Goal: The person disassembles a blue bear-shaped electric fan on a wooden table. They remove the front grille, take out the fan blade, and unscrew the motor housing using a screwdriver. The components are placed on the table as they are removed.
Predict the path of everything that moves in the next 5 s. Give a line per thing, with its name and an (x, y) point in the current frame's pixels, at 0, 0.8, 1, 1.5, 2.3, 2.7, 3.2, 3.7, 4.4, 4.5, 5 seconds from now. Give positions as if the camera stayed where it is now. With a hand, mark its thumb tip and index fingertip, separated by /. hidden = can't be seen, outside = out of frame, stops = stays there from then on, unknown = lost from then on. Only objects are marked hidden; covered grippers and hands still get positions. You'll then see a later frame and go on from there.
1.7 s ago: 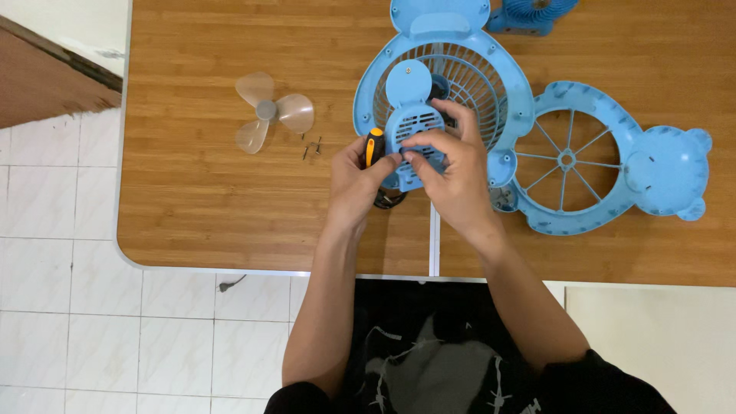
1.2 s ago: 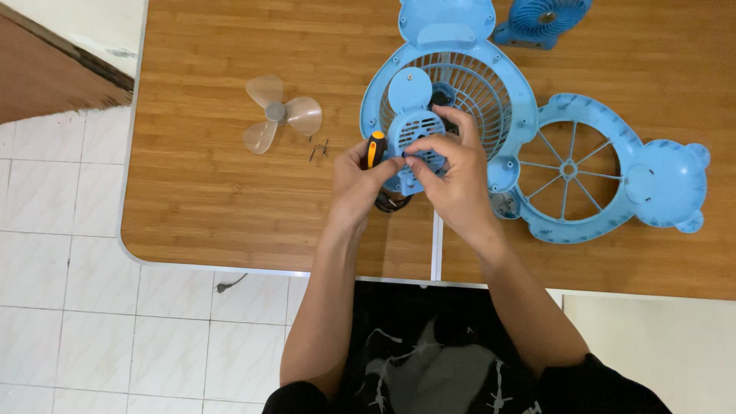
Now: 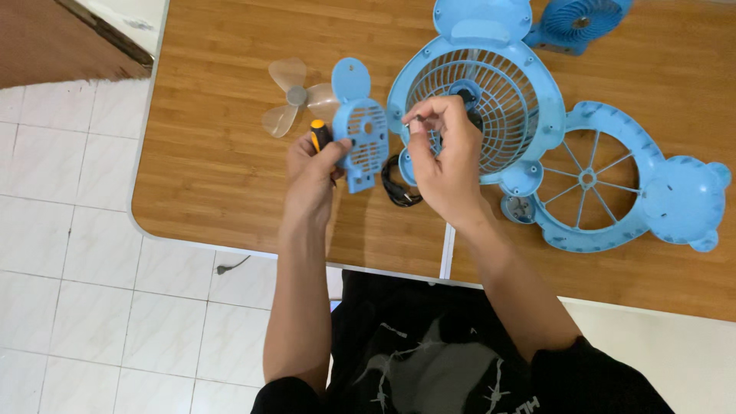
blue slotted motor cover: (360, 127) (320, 159) (321, 156) (324, 152) (401, 161) (467, 174) (486, 188) (454, 179) (304, 177) (304, 184) (315, 185)
black and orange screwdriver: (323, 140) (290, 170) (292, 167) (290, 165) (354, 120) (427, 126) (445, 134) (413, 125) (252, 143) (255, 148) (267, 154)
small dark screw: (408, 122) hidden hidden hidden hidden (380, 149) (380, 149) hidden hidden hidden hidden
small dark screw: (351, 67) (305, 116) (306, 112) (308, 105) (386, 107) (465, 124) (490, 139) (474, 116) (338, 146) (339, 149) hidden
left hand: (347, 142)/(346, 141) (309, 169)/(307, 165) (308, 165)/(308, 162) (303, 164)/(305, 158) (380, 115)/(383, 111) (458, 129)/(461, 123) (477, 143)/(480, 139) (444, 130)/(447, 129) (279, 133)/(280, 136) (284, 140)/(284, 140) (292, 146)/(288, 142)
right hand: (413, 120)/(418, 114) (362, 153)/(361, 150) (356, 150)/(354, 148) (350, 141)/(344, 135) (424, 161)/(418, 139) (482, 134)/(476, 122) (494, 147)/(503, 127) (477, 121)/(482, 113) (346, 156)/(342, 145) (345, 157)/(340, 146) (347, 158)/(345, 154)

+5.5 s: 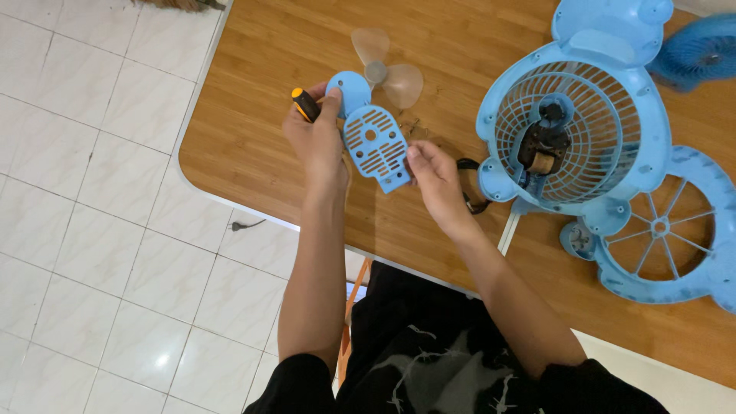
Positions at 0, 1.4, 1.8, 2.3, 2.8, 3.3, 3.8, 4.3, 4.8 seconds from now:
blue slotted motor cover: (370, 135) (402, 106) (406, 110) (366, 103) (359, 119) (359, 121) (360, 138) (363, 137) (348, 129)
black and orange screwdriver: (306, 106) (378, 136) (382, 144) (346, 138) (340, 147) (341, 148) (321, 149) (331, 148) (355, 126)
small dark screw: (389, 182) (419, 159) (422, 161) (411, 144) hidden hidden hidden hidden hidden
left hand: (335, 91)/(332, 88) (409, 129)/(406, 127) (413, 135)/(409, 134) (374, 126)/(368, 134) (364, 134)/(359, 142) (363, 136)/(359, 138) (349, 137)/(326, 141) (353, 139)/(334, 148) (369, 128)/(373, 119)
right hand: (411, 149)/(397, 152) (425, 173)/(438, 157) (426, 166)/(433, 161) (420, 144)/(424, 138) (422, 136)/(422, 131) (393, 153)/(406, 120) (388, 167)/(393, 132) stops

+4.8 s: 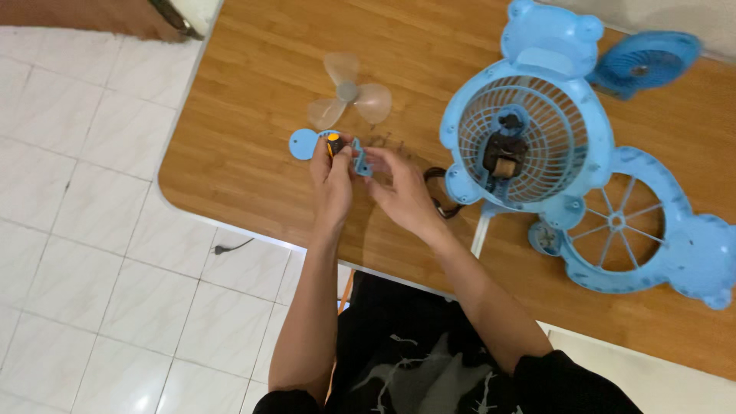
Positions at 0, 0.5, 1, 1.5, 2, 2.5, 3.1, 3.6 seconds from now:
black and orange screwdriver: (333, 147) (481, 118) (535, 107) (533, 113) (534, 117) (530, 121) (543, 128) (545, 128)
blue bear-shaped fan body with motor: (526, 137) (526, 137) (534, 131) (542, 139) (542, 137) (541, 141) (545, 141) (545, 137)
left hand: (347, 148)/(350, 140) (493, 133)/(497, 101) (544, 120)/(542, 93) (532, 122)/(542, 91) (532, 126)/(544, 99) (531, 131)/(540, 104) (536, 129)/(559, 108) (541, 131)/(555, 114)
right hand: (367, 182)/(367, 149) (474, 168)/(482, 133) (537, 140)/(542, 121) (525, 148)/(526, 138) (525, 145)/(527, 135) (525, 151)/(527, 140) (526, 151)/(536, 141) (525, 148)/(538, 131)

